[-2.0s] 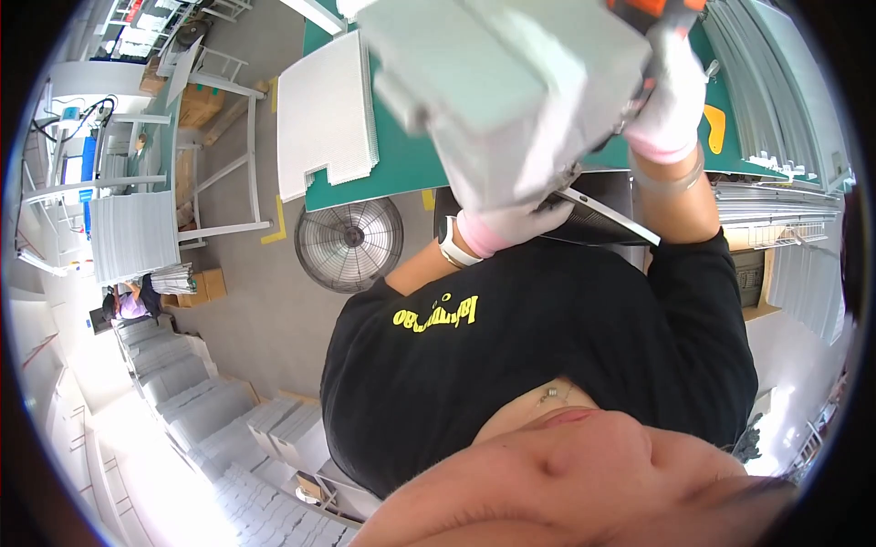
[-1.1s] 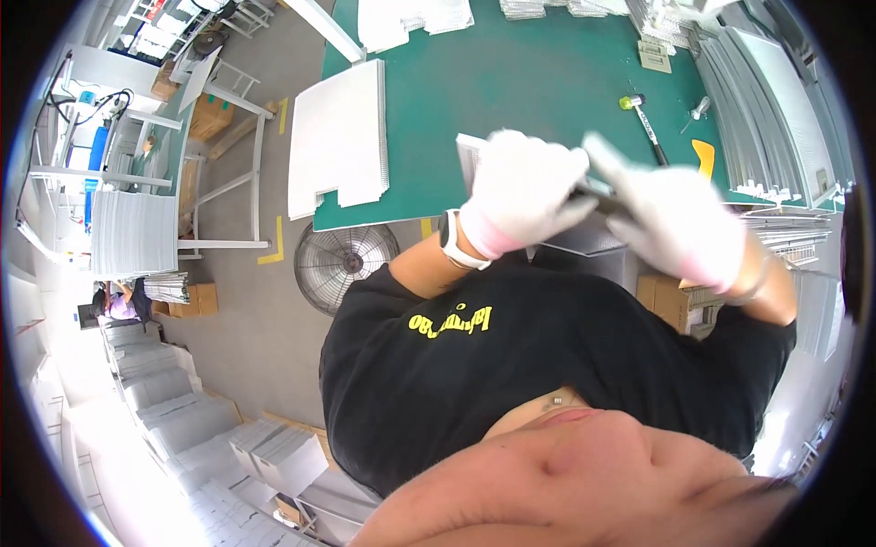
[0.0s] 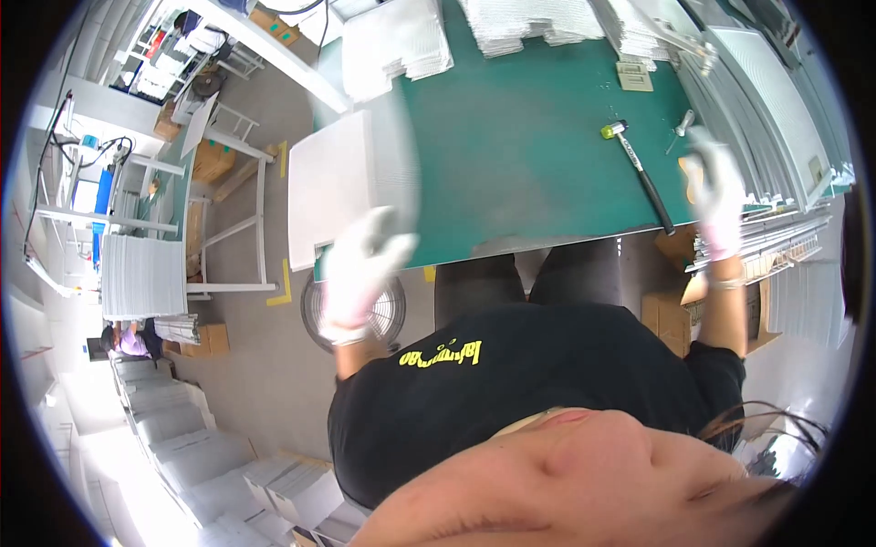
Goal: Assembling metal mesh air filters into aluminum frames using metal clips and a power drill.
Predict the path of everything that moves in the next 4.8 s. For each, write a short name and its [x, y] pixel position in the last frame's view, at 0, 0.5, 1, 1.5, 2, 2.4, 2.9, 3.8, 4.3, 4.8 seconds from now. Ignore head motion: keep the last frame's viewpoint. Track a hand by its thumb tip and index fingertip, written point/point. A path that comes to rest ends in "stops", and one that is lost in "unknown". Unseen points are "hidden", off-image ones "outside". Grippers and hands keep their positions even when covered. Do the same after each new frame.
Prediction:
notched metal mesh sheet: [363, 164] [475, 162] [475, 162] [475, 162] [475, 162] hidden hidden hidden hidden hidden
notched metal mesh sheet: [393, 38] [393, 38] [391, 39] [378, 36] [476, 135] [491, 165] stops
notched metal mesh sheet: hidden hidden hidden hidden hidden hidden hidden [523, 18] outside outside
left hand: [403, 243]/[382, 220] [398, 77]/[377, 78] [366, 53]/[334, 53] [343, 76]/[337, 67] [442, 237]/[432, 217] [453, 233]/[432, 213] [454, 233]/[432, 214] [458, 207]/[447, 169] outside outside
right hand: [691, 160]/[692, 132] [544, 181]/[527, 155] [543, 182]/[527, 157] [549, 175]/[534, 153] [559, 187]/[569, 139] [554, 192]/[568, 147] [552, 194]/[557, 164] [565, 14]/[573, 7] [555, 19]/[571, 18] outside

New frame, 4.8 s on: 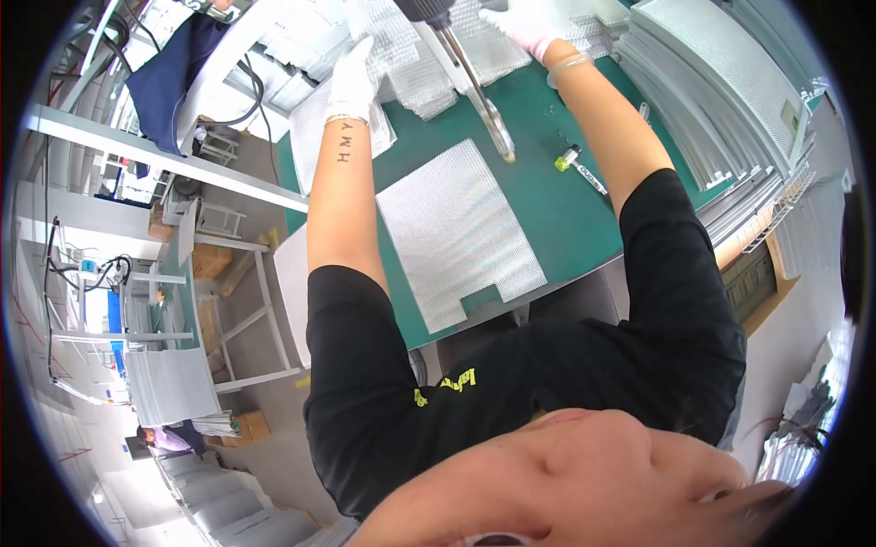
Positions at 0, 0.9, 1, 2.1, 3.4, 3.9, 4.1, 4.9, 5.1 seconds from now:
notched metal mesh sheet: [438, 30] [460, 201] [462, 201] [582, 160] [459, 235] hidden hidden hidden hidden
notched metal mesh sheet: hidden hidden hidden [435, 48] [447, 239] stops
left hand: [379, 51]/[367, 32] [419, 279]/[395, 256] [412, 273]/[397, 250] [388, 25]/[375, 26] [446, 295]/[399, 278] [450, 293]/[404, 274] [453, 292]/[407, 275] [445, 284]/[418, 261] [403, 249]/[382, 233]
right hand: [481, 12]/outside [541, 229]/[539, 191] [543, 224]/[542, 186] [662, 220]/[675, 186] [527, 256]/[526, 231] [528, 255]/[525, 232] [528, 255]/[526, 233] [533, 255]/[527, 228] [545, 234]/[543, 211]

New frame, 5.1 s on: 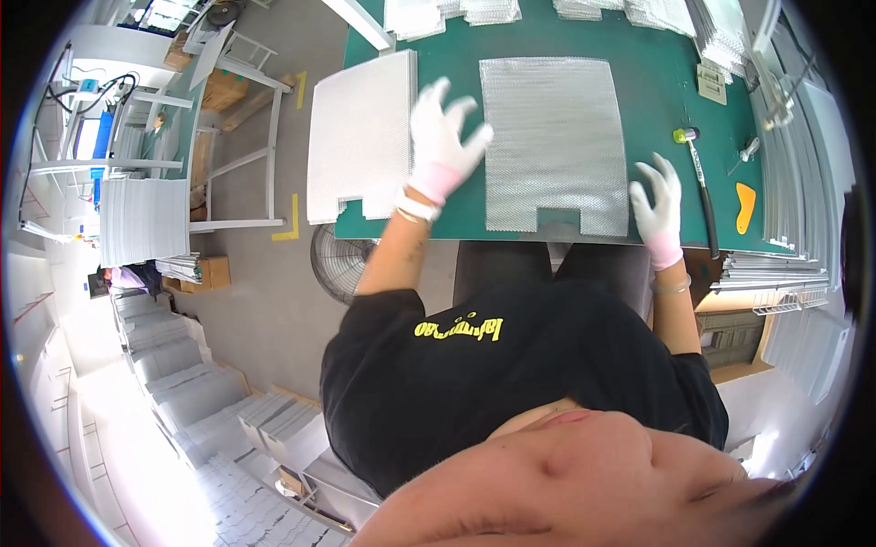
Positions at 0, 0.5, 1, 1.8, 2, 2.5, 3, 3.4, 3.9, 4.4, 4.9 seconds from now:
notched metal mesh sheet: outside outside outside [548, 126] [548, 134] [551, 143] [557, 142] [557, 142] [557, 142] [557, 142] hidden
notched metal mesh sheet: hidden hidden hidden hidden hidden hidden hidden [738, 37] [704, 102] [573, 141] [561, 153]
left hand: [485, 129]/[468, 101] [409, 4]/[388, 7] outside [505, 201]/[473, 169] [507, 193]/[475, 162] [508, 192]/[477, 161] [510, 193]/[506, 160] [493, 199]/[473, 156] [563, 165]/[569, 140] [515, 189]/[460, 141] [519, 187]/[495, 150]
right hand: [633, 188]/[642, 166] [652, 177]/[660, 161] [647, 174]/[658, 155] [613, 185]/[647, 137] [611, 175]/[643, 131] [606, 183]/[623, 150] [709, 57]/[718, 28] [732, 21]/[739, 14] [688, 68]/[717, 38] [631, 202]/[667, 150] [608, 187]/[633, 149]

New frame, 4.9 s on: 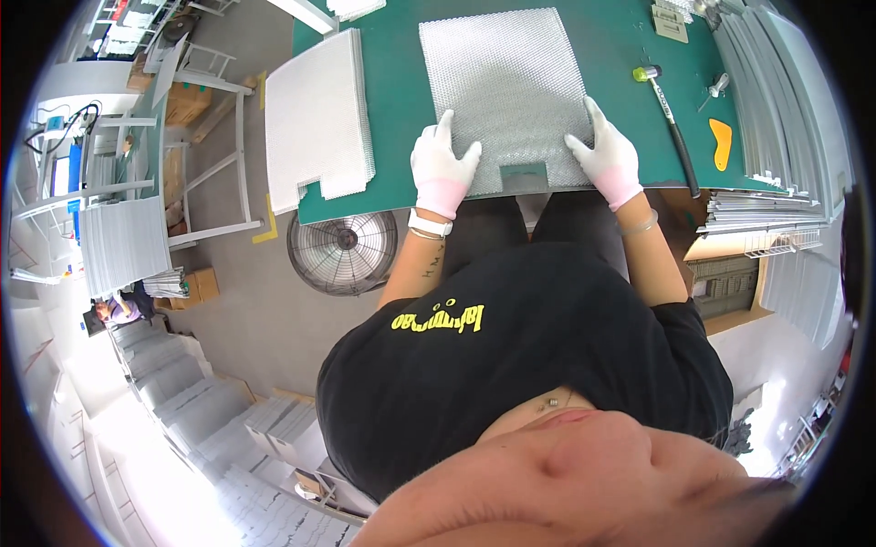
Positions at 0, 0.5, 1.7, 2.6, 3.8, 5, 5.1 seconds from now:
notched metal mesh sheet: [509, 100] [508, 96] [519, 131] [519, 131] [519, 131] [548, 137] [556, 148]
gray-green latch clip: hidden hidden [532, 244] [537, 216] [536, 211] [574, 207] [585, 218]
left hand: [478, 146]/[449, 112] [477, 149]/[448, 114] [496, 202]/[508, 209] [507, 210]/[511, 207] [522, 279]/[540, 266] [567, 188]/[582, 154] [571, 205]/[586, 169]
right hand: [571, 135]/[592, 94] [571, 132]/[584, 98] [539, 249]/[537, 245] [545, 208]/[541, 210] [542, 216]/[527, 220] [571, 191]/[563, 190] [579, 204]/[575, 199]

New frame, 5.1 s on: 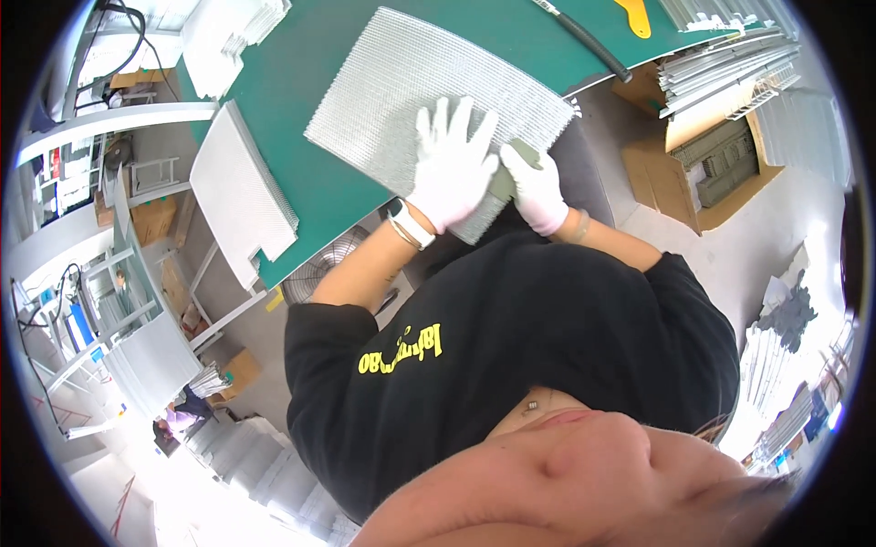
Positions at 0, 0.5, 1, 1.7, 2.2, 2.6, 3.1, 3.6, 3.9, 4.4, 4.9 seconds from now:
notched metal mesh sheet: [435, 112] [434, 119] [438, 118] [445, 123] [424, 62] [393, 36] stops
gray-green latch clip: [512, 164] [514, 167] [515, 167] [522, 173] [471, 119] [444, 106] [410, 92] stops
bendable aluminum frame strip: hidden hidden hidden hidden hidden [718, 95] [617, 164] [465, 156] [468, 280] [542, 162] [544, 114]
left hand: [495, 157]/[492, 113] [497, 159]/[494, 116] [493, 163]/[495, 120] [501, 175]/[507, 134] [469, 125]/[470, 81] [472, 119]/[471, 83] [574, 196]/[585, 153] [245, 253]/[256, 233] [296, 236]/[331, 223] [402, 201]/[358, 186] [448, 103]/[482, 100]
right hand: [503, 151]/[499, 148] [504, 149]/[495, 151] [503, 152]/[498, 151] [512, 156]/[505, 157] [603, 121]/[605, 118] [684, 102]/[682, 112] [502, 227]/[508, 249] [700, 98]/[675, 79] [784, 68]/[766, 52] [490, 5]/[475, 23] [541, 138]/[539, 91]

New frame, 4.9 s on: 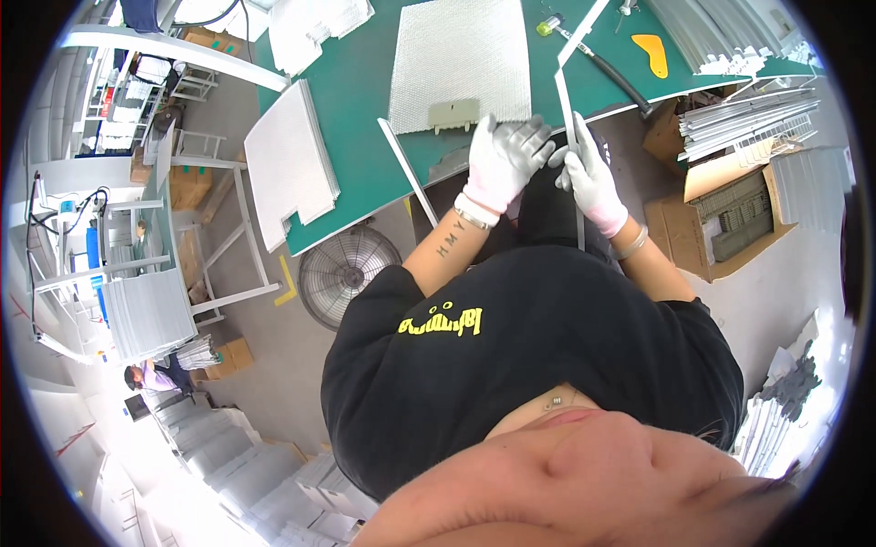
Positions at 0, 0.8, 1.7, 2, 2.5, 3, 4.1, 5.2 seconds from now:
notched metal mesh sheet: [460, 62] [452, 48] [450, 63] [435, 54] [408, 51] [279, 2] [414, 67] [482, 215]
gray-green latch clip: [454, 114] [459, 93] [469, 113] [459, 119] [452, 144] [334, 68] [423, 134] [402, 128]
bendable aluminum frame strip: [571, 134] [558, 126] [585, 168] [577, 169] [582, 189] [422, 155] [437, 143] [431, 130]
left hand: [491, 115]/[520, 118] [511, 73]/[523, 70] [409, 141]/[412, 126] [398, 144]/[392, 120] [371, 195]/[354, 151] [258, 134]/[260, 152] [350, 142]/[331, 127] [421, 262]/[460, 204]
right hand: [567, 154]/[569, 115] [555, 141]/[556, 109] [519, 81]/[516, 80] [521, 86]/[516, 82] [536, 99]/[523, 83] outside/[490, 2] [501, 43]/[495, 28] [633, 195]/[639, 174]

